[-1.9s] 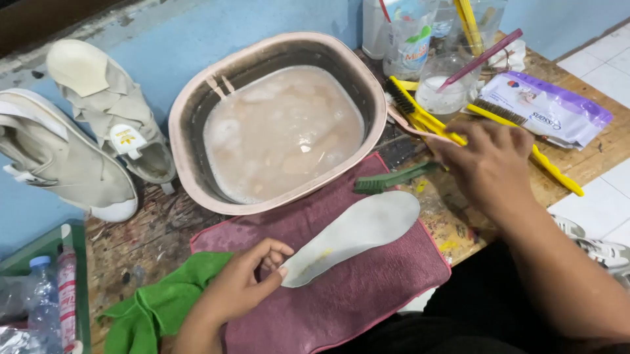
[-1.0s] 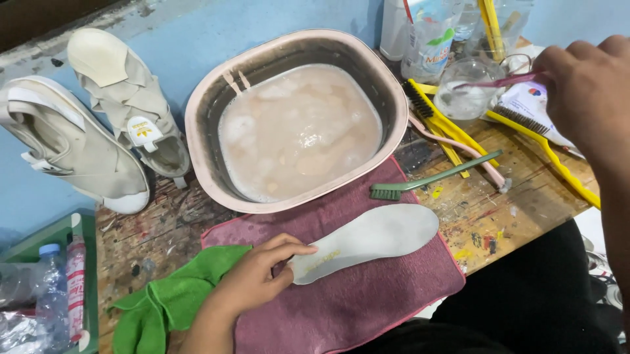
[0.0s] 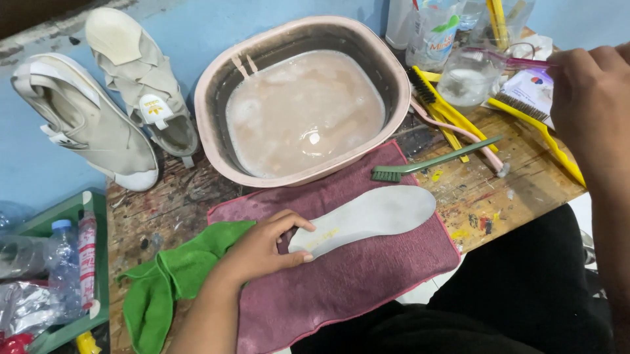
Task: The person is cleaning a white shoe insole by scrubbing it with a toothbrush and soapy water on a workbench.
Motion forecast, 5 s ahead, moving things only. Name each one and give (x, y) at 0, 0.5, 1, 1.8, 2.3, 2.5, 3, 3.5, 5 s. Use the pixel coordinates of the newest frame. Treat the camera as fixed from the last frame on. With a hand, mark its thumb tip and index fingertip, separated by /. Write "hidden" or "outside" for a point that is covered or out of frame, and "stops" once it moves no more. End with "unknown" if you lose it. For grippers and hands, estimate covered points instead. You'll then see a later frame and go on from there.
dark pink toothbrush: (520, 62) (427, 200) (398, 230) (460, 210) (411, 234) (454, 208) (386, 220) (380, 239) (450, 211)
left hand: (312, 258)/(314, 233) (312, 263)/(307, 242) (322, 271)/(321, 227) (322, 273)/(323, 230) (323, 274)/(323, 228) (321, 273)/(322, 229) (319, 276)/(316, 234) (320, 274)/(308, 245) (321, 273)/(311, 245)
right hand: (553, 60)/(556, 62) (465, 217)/(468, 202) (418, 237)/(427, 223) (488, 213)/(496, 218) (433, 247)/(443, 241) (479, 219)/(492, 222) (401, 234)/(404, 226) (396, 252)/(418, 253) (473, 224)/(489, 227)

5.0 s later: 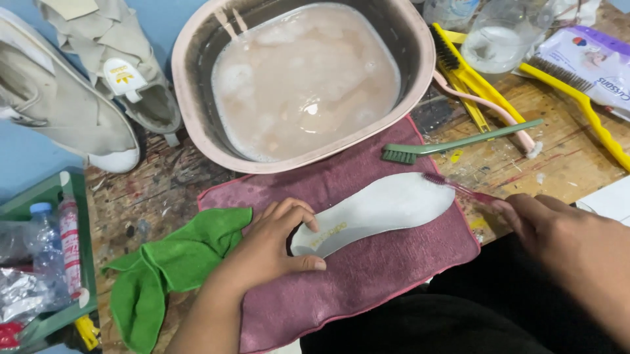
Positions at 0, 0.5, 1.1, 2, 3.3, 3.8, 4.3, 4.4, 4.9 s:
dark pink toothbrush: (474, 196) (433, 195) (404, 204) (339, 251) hidden hidden hidden (341, 181) (338, 221)
white shoe insole: (373, 211) (371, 209) (371, 211) (365, 213) hidden hidden hidden hidden (358, 230)
left hand: (327, 267)/(315, 235) (326, 264)/(314, 224) (323, 272)/(311, 197) (319, 274)/(312, 197) unknown
right hand: (500, 210)/(517, 213) (453, 217)/(468, 201) (425, 217)/(441, 213) (352, 263)/(370, 249) (342, 158)/(341, 171) (346, 159)/(334, 177) (344, 169)/(341, 176) (351, 177)/(344, 180) (360, 212)/(342, 209)

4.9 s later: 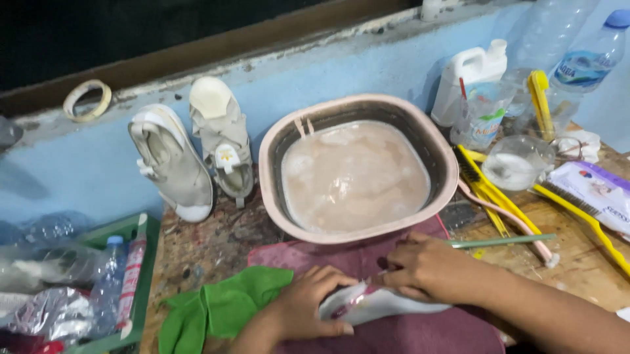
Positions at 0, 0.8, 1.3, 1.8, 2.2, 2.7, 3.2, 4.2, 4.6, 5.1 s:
dark pink toothbrush: (368, 292) (395, 295) (358, 331) (365, 313) (360, 336) (389, 301) (442, 282) (375, 306) (378, 309) (377, 316)
white shoe insole: (384, 304) (390, 292) (390, 292) (388, 289) (386, 290) (389, 287) (391, 288) (390, 285) (389, 289) (392, 295)
left hand: (351, 334)/(356, 285) outside/(357, 276) outside/(352, 266) (346, 352)/(347, 260) (346, 351)/(343, 256) (347, 334)/(344, 263) (350, 334)/(349, 268) (349, 347)/(340, 258) (348, 348)/(340, 258) (349, 333)/(338, 260)
right hand: (387, 286)/(372, 282) (415, 316)/(404, 292) outside/(369, 332) (387, 341)/(375, 314) outside/(362, 333) (409, 327)/(399, 303) (460, 305)/(455, 288) (397, 335)/(383, 308) (401, 337)/(389, 311) (400, 343)/(383, 315)

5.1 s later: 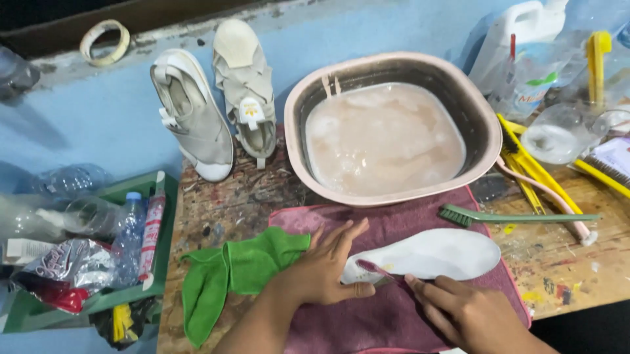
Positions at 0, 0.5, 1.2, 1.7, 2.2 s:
dark pink toothbrush: (399, 279) (424, 265) (442, 253) (441, 250) (444, 248)
white shoe insole: (420, 258) (417, 252) (412, 255) stops
right hand: (421, 306)/(405, 278) (450, 282)/(429, 260) (470, 267)/(460, 248) (468, 260)/(454, 238) (467, 256)/(457, 242)

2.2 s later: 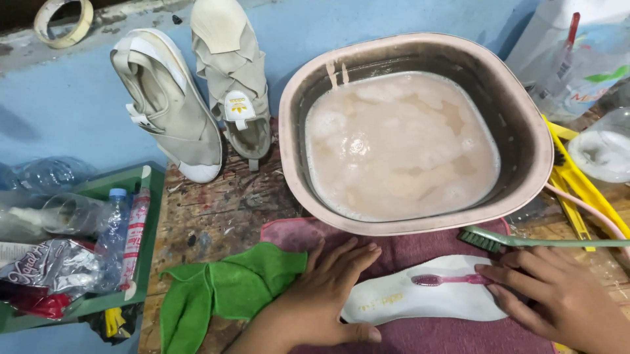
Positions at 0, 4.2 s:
white shoe insole: (425, 292) (471, 280)
left hand: (379, 342)/(377, 251) (328, 345)/(378, 214)

